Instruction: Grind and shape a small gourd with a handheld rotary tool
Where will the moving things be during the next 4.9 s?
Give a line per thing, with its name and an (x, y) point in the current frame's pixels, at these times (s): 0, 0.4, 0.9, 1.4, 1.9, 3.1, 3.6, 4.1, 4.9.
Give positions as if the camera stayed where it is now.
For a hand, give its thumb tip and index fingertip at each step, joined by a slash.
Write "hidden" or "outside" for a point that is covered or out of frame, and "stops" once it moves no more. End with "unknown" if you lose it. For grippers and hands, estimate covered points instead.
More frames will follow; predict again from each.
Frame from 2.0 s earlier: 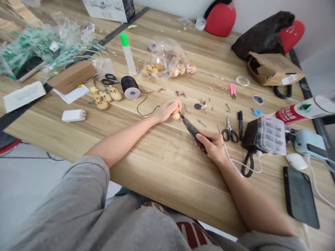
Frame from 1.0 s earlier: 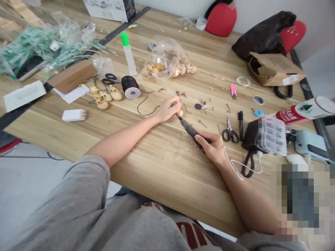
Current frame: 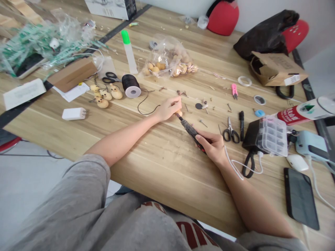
left hand: (184, 103)/(177, 110) (185, 103)/(177, 110) (185, 102)/(178, 110) (185, 103)/(178, 110) (185, 104)/(178, 110) (184, 102)/(177, 110) (184, 102)/(177, 110) (183, 103)/(178, 110) (182, 96)/(178, 107)

